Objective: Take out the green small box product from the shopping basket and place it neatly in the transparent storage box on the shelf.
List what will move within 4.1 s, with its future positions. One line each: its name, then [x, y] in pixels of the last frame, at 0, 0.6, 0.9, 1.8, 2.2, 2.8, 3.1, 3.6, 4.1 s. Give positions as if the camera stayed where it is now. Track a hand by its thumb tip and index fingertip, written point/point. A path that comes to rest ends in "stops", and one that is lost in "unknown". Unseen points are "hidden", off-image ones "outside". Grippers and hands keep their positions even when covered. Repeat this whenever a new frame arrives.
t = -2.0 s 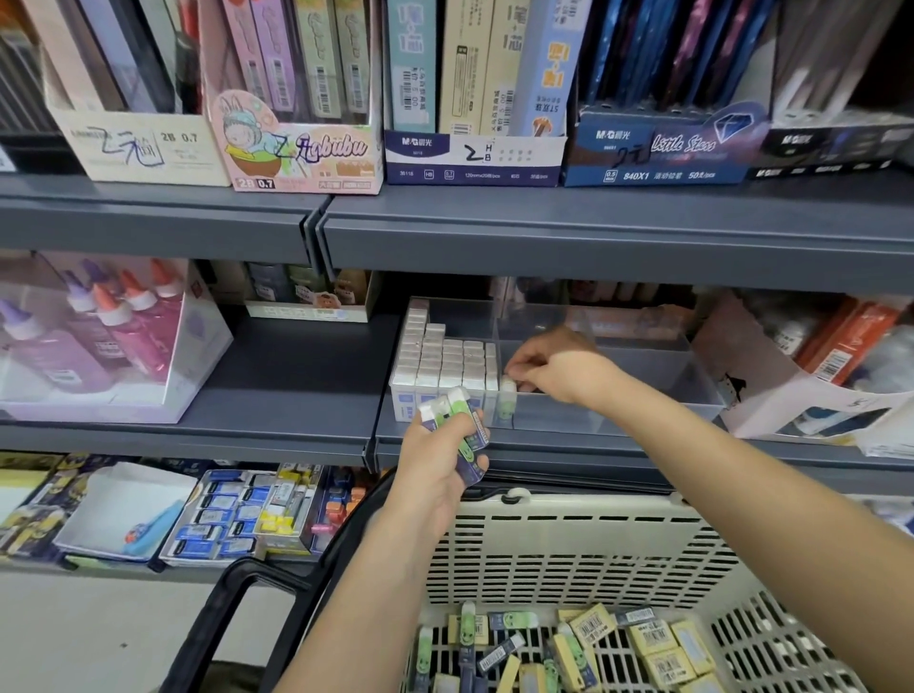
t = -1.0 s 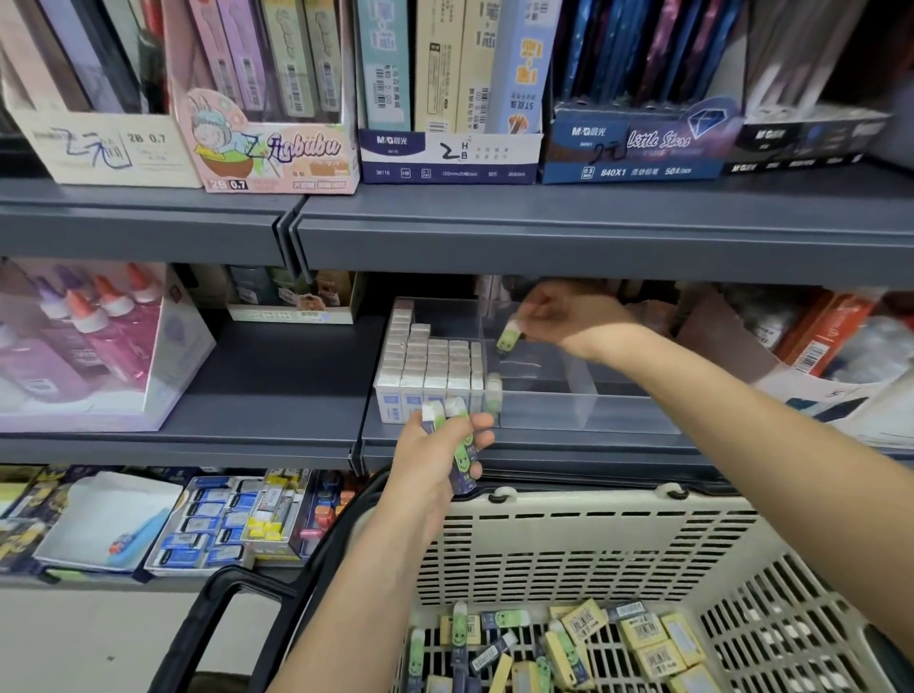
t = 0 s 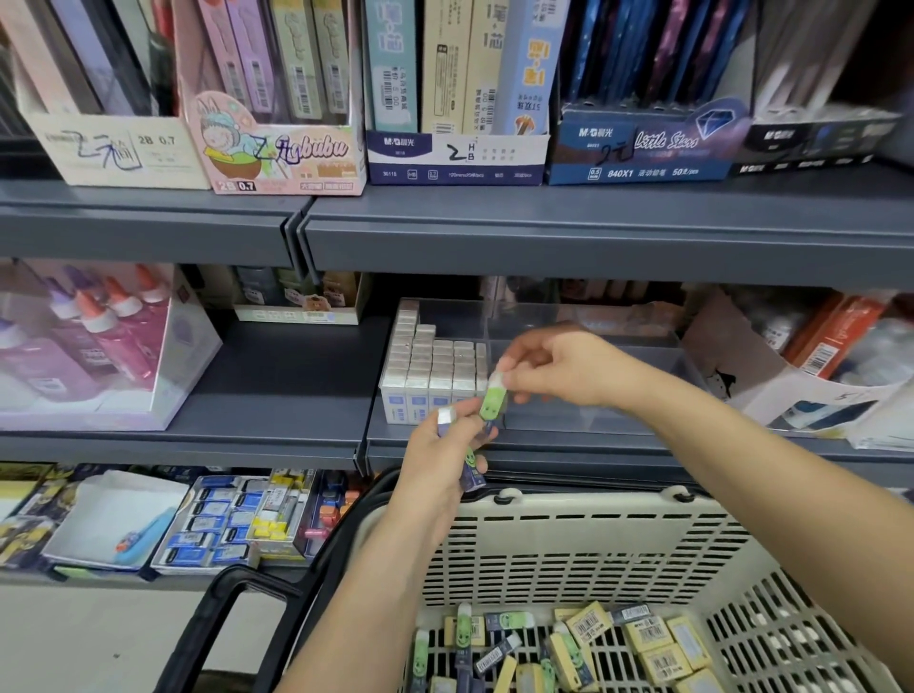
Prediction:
green and navy eraser: [491, 402] [499, 368] hidden hidden hidden hidden hidden hidden hidden
green and navy eraser: hidden hidden [475, 436] [520, 327] [498, 360] hidden hidden hidden hidden
green and navy eraser: hidden hidden [447, 419] [447, 430] [453, 426] [493, 421] [538, 359] [514, 402] [513, 401]
left hand: [483, 418]/[481, 404] [481, 414]/[470, 401] [487, 416]/[494, 402] [444, 408]/[465, 413] [449, 420]/[466, 407] [497, 415]/[508, 403] [428, 397]/[427, 376] [423, 406]/[394, 373] [540, 514]/[543, 488]
right hand: [497, 376]/[500, 372] [503, 349]/[495, 358] [506, 342]/[495, 345] [518, 308]/[520, 308] [503, 345]/[498, 344] [494, 395]/[492, 398] [540, 341]/[543, 339] [521, 375]/[512, 377] [619, 452]/[609, 456]

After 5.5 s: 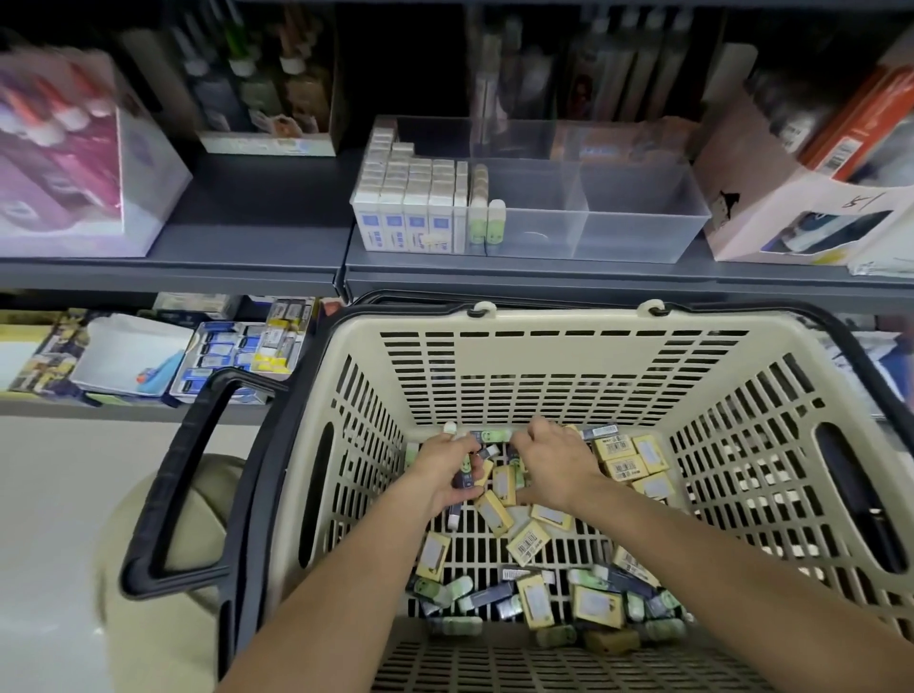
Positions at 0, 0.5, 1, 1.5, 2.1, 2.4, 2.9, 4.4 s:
bunch of green and navy erasers: [460, 464] [490, 471] [435, 441] [486, 467] [498, 462] [503, 460] [503, 445] [391, 421]
left hand: [479, 445]/[478, 443] [505, 435]/[511, 453] [443, 408]/[448, 422] [497, 413]/[514, 457] [521, 439]/[523, 451] [515, 445]/[525, 443] [507, 416]/[523, 432] [408, 398]/[406, 391]
right hand: [512, 492]/[516, 441] [501, 438]/[498, 445] [498, 450]/[490, 426] [494, 466]/[487, 436] [610, 446]/[617, 424] [592, 440]/[604, 438] [547, 452]/[559, 443] [447, 536]/[439, 459]

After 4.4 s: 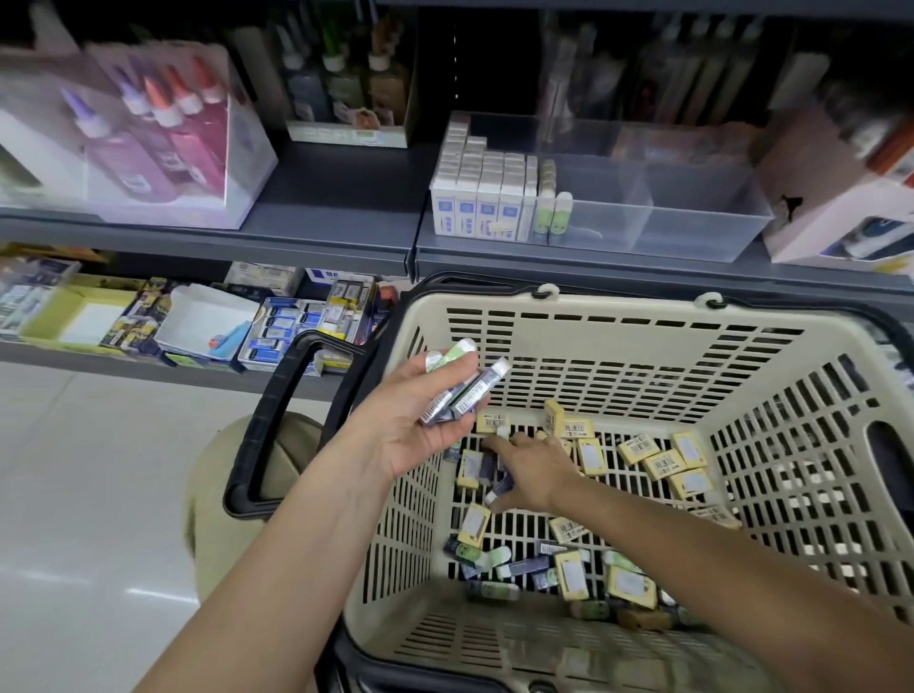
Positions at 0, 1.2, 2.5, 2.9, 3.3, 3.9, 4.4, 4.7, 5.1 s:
green and navy eraser: hidden hidden [628, 377] [615, 391] [642, 342] [598, 150] [563, 198] hidden hidden
bunch of green and navy erasers: [461, 384] [463, 387] [576, 378] [587, 355] [570, 328] [522, 239] stops
left hand: [481, 362]/[473, 361] [483, 362]/[473, 362] [602, 354]/[605, 365] [620, 333]/[622, 336] [600, 306]/[591, 297] [548, 215]/[536, 212] [540, 216]/[530, 211] [547, 212]/[538, 212] [537, 202]/[537, 210]
right hand: [487, 509]/[483, 438] [494, 487]/[485, 457] [627, 390]/[607, 343] [598, 411]/[576, 367] [623, 346]/[626, 327] [610, 153]/[597, 151] [579, 183]/[562, 197] [562, 168]/[554, 180] [576, 184]/[575, 181]

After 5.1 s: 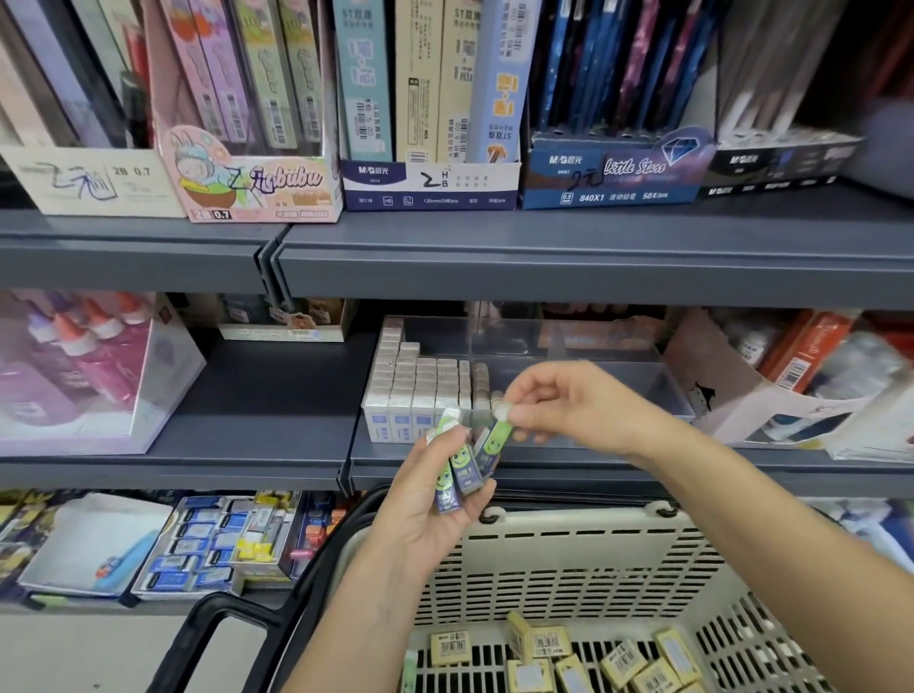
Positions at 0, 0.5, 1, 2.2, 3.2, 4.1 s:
green and navy eraser: [494, 440] [498, 391] [497, 393] hidden hidden hidden
green and navy eraser: hidden hidden hidden hidden [509, 343] [498, 376]
right hand: [507, 412]/[506, 407] [498, 380]/[499, 375] [495, 378]/[493, 391] [506, 366]/[499, 364] [516, 324]/[513, 322] [508, 367]/[499, 365]

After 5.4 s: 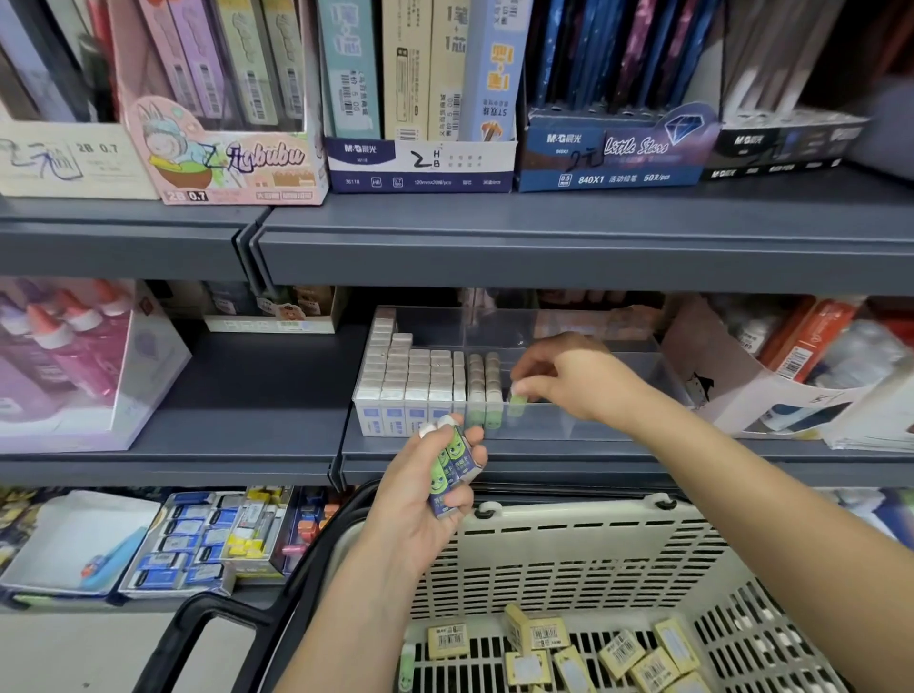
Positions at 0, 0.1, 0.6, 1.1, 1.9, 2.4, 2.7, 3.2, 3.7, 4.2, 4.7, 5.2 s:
green and navy eraser: [460, 450] [460, 452] [492, 469] [528, 370] hidden hidden hidden hidden hidden hidden hidden hidden
green and navy eraser: hidden hidden hidden hidden [469, 460] [524, 380] [516, 373] [512, 381] hidden hidden hidden hidden
green and navy eraser: hidden hidden hidden hidden hidden [457, 473] [452, 460] [471, 435] [508, 429] [513, 370] [511, 373] hidden
bunch of green and navy erasers: [446, 466] [446, 468] [467, 480] [449, 470] hidden hidden hidden hidden hidden hidden hidden hidden
left hand: [459, 429]/[466, 421] [460, 431]/[467, 422] [488, 457]/[496, 443] [463, 426]/[476, 419] [476, 423]/[496, 433] [448, 420]/[477, 441] [448, 436]/[464, 432] [475, 442]/[478, 426] [493, 452]/[498, 432] [487, 455]/[494, 442] [489, 467]/[497, 456] [412, 685]/[425, 653]
right hand: [510, 385]/[511, 385] [509, 388]/[505, 393] [479, 426]/[485, 432] [529, 354]/[532, 351] [482, 393]/[489, 409] [537, 346]/[532, 348] [523, 350]/[515, 350] [524, 360]/[510, 364] [518, 392]/[510, 397] [517, 349]/[510, 351] [544, 363]/[529, 349] outside/[450, 692]

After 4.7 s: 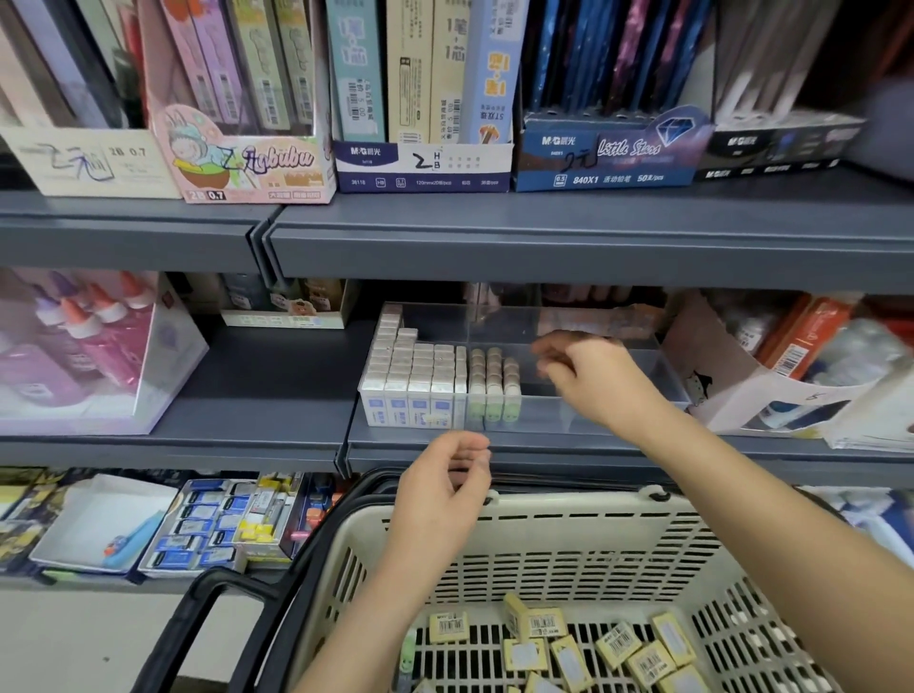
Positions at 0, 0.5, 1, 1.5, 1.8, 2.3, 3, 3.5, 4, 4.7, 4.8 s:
bunch of green and navy erasers: hidden outside outside outside outside outside outside outside outside outside [564, 691]
left hand: [487, 455]/[494, 444] [408, 657]/[421, 627] [405, 679]/[413, 632] outside outside outside outside outside outside [589, 635]/[580, 623] [593, 646]/[577, 604]
right hand: [543, 357]/[529, 344] outside/[448, 674] [427, 672]/[404, 656] outside outside outside outside outside outside [551, 615]/[535, 581] [544, 574]/[538, 552]

